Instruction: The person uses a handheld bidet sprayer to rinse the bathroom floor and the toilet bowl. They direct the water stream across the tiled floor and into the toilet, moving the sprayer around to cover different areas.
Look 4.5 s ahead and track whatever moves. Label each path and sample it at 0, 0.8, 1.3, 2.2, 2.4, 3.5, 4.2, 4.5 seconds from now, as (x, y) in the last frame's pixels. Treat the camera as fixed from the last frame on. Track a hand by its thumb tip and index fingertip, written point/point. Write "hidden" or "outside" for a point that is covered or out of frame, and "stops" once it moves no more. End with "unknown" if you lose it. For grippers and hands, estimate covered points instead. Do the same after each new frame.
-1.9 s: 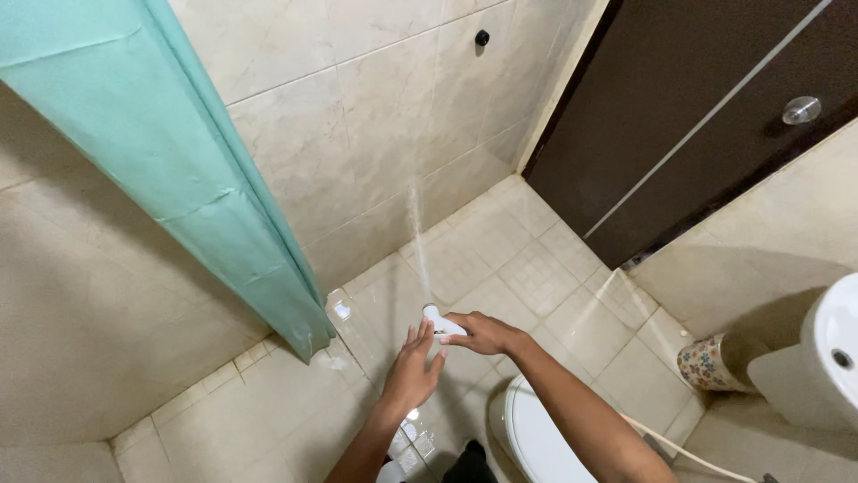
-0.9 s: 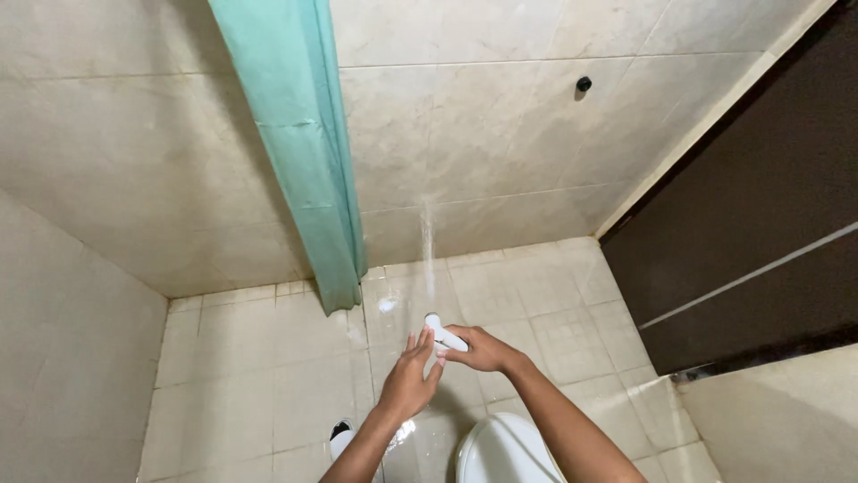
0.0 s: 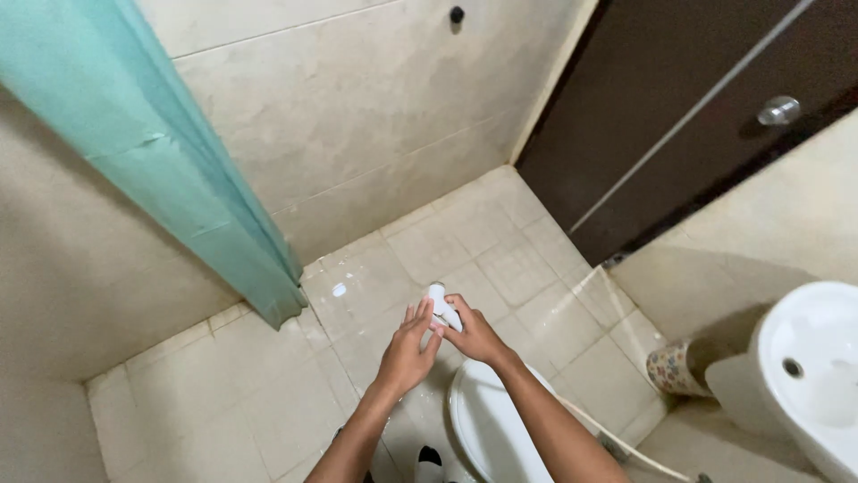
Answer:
white handheld bidet sprayer: (442, 309) (664, 390) outside outside outside outside outside outside
left hand: (440, 333)/(430, 302) (649, 406)/(667, 377) outside outside outside outside outside outside
right hand: (434, 327)/(441, 303) (642, 392)/(663, 382) outside outside outside outside outside outside

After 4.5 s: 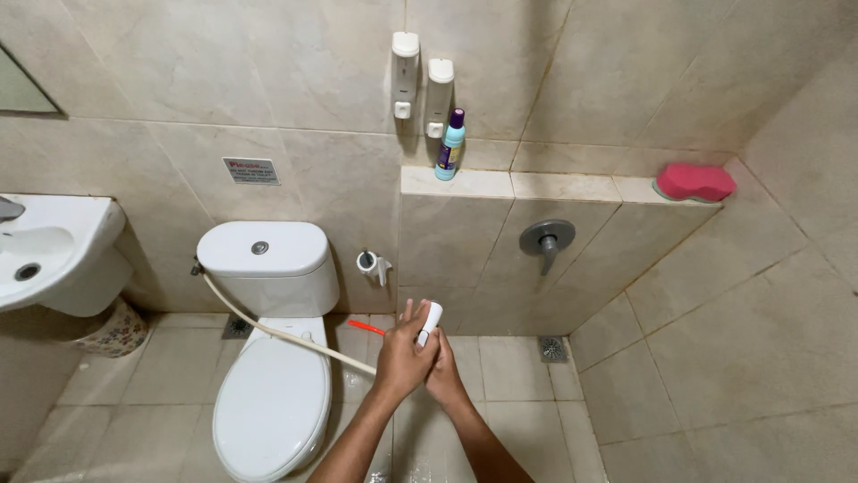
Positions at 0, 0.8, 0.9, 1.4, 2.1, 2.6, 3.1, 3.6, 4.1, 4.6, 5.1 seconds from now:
white handheld bidet sprayer: (429, 322) (420, 309) (415, 301) (390, 253) (393, 242) (394, 241) (395, 238) (384, 231) (362, 224) (362, 231) (370, 242)
left hand: (434, 332)/(429, 304) (423, 320)/(418, 290) (417, 310)/(412, 280) (384, 259)/(386, 231) (384, 243)/(395, 220) (387, 242)/(396, 221) (385, 239)/(396, 217) (376, 234)/(385, 214) (358, 225)/(362, 207) (359, 233)/(360, 212) (370, 245)/(366, 224)
right hand: (416, 343)/(416, 335) (407, 330)/(408, 316) (404, 322)/(404, 313) (382, 278)/(384, 268) (382, 262)/(389, 251) (377, 260)/(386, 252) (382, 259)/(389, 251) (372, 251)/(377, 238) (353, 242)/(354, 239) (355, 250)/(355, 245) (367, 266)/(364, 254)

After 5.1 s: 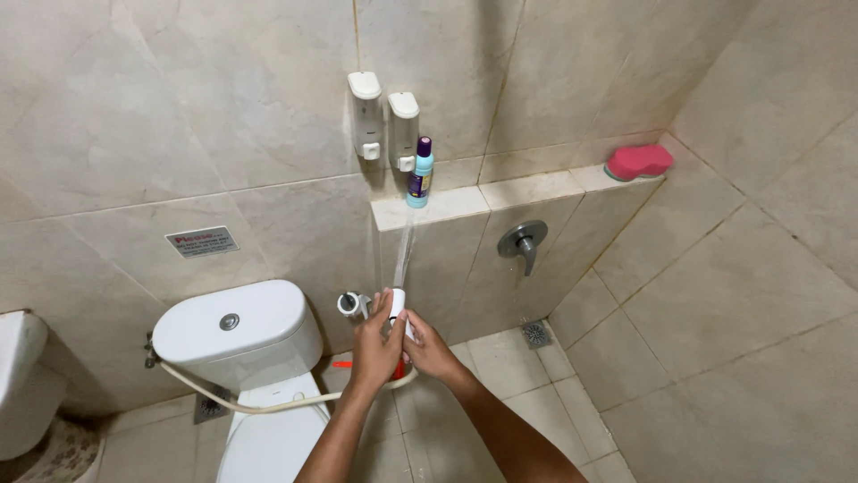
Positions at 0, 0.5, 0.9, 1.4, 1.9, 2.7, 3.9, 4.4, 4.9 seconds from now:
white handheld bidet sprayer: (397, 307) (397, 306) (387, 300) (367, 288) (354, 272) (339, 250) (347, 211) (342, 202) (344, 214)
left hand: (404, 314)/(391, 291) (403, 313)/(388, 292) (391, 307)/(379, 286) (371, 295)/(361, 274) (356, 278)/(348, 258) (340, 252)/(334, 235) (344, 206)/(342, 193) (339, 197)/(337, 184) (339, 209)/(339, 197)
right hand: (396, 332)/(389, 320) (396, 332)/(388, 319) (384, 322)/(380, 319) (365, 310)/(362, 305) (350, 293)/(348, 291) (335, 269)/(333, 263) (342, 226)/(342, 224) (336, 215)/(336, 214) (338, 228)/(338, 226)

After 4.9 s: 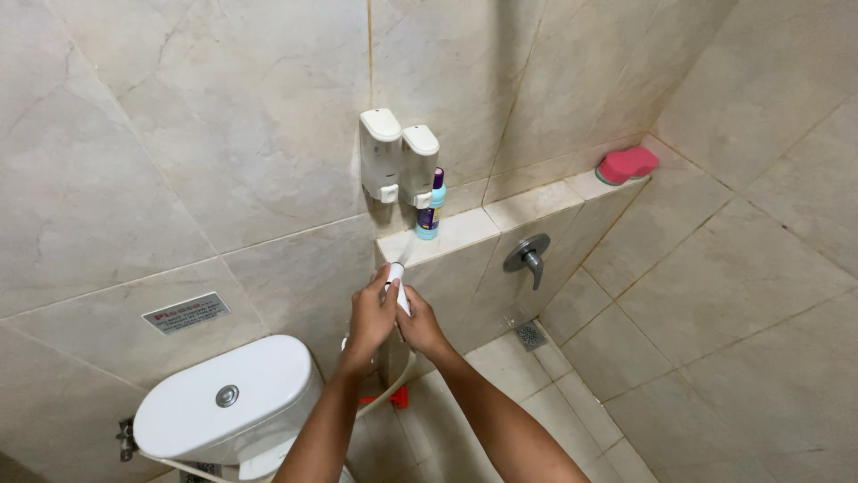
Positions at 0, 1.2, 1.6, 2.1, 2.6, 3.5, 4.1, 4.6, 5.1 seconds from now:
white handheld bidet sprayer: (397, 283) (402, 342) (421, 344) (461, 349) (504, 362) (562, 462) outside outside outside
left hand: (395, 281)/(389, 265) (402, 348)/(394, 325) (422, 353)/(418, 326) (460, 361)/(461, 331) (504, 374)/(506, 347) (580, 480)/(569, 440) outside outside outside
right hand: (392, 300)/(388, 295) (400, 363)/(395, 350) (415, 363)/(414, 349) (453, 370)/(451, 356) (492, 382)/(489, 369) outside/(541, 465) outside outside outside

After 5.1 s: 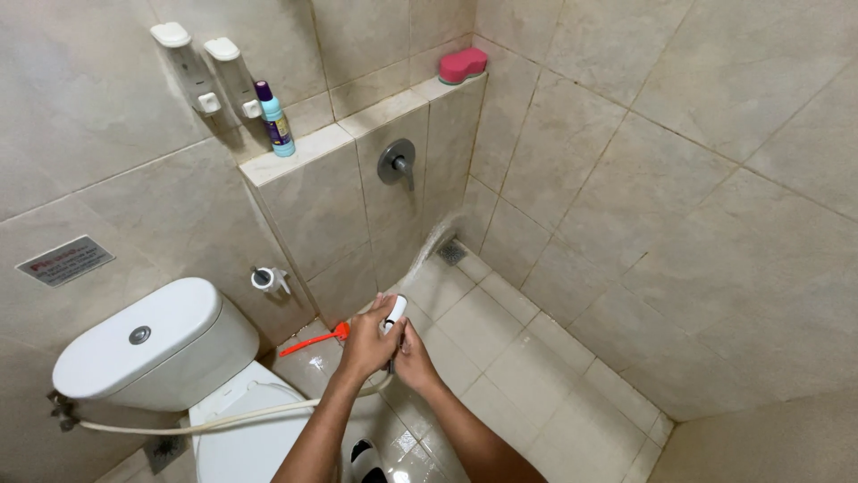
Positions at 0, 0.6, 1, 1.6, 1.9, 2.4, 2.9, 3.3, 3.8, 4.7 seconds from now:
white handheld bidet sprayer: (394, 313) (372, 261) (353, 212) (341, 177) (335, 174) (318, 190) (298, 215) (298, 243) (293, 281) (320, 301)
left hand: (401, 320)/(395, 298) (376, 264)/(371, 243) (353, 213)/(351, 193) (338, 176)/(340, 156) (332, 178)/(332, 153) (317, 196)/(313, 171) (300, 219)/(290, 197) (301, 246)/(286, 226) (300, 280)/(282, 264) (325, 297)/(314, 285)
right hand: (388, 335)/(384, 322) (363, 287)/(364, 268) (346, 239)/(347, 218) (334, 202)/(341, 186) (326, 196)/(330, 190) (311, 212)/(312, 205) (297, 240)/(294, 233) (301, 268)/(294, 253) (297, 304)/(287, 285) (323, 324)/(318, 315)

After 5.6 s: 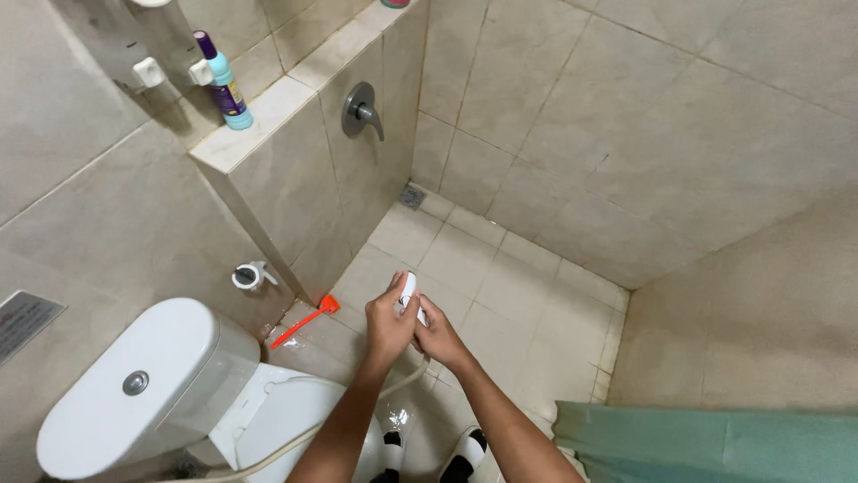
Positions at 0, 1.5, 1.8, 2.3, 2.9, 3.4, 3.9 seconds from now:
white handheld bidet sprayer: (408, 293) (533, 436) (555, 447) (551, 441) (556, 430) (555, 426) (569, 447)
left hand: (415, 293)/(404, 273) (547, 462)/(548, 427) (570, 479)/(574, 441) (562, 466)/(571, 429) (557, 453)/(579, 419) (562, 455)/(569, 411) (578, 470)/(581, 426)
right hand: (405, 315)/(401, 311) (510, 447)/(515, 420) (530, 456)/(536, 429) (525, 448)/(536, 424) (519, 431)/(529, 425) (523, 436)/(531, 433) (535, 464)/(548, 454)

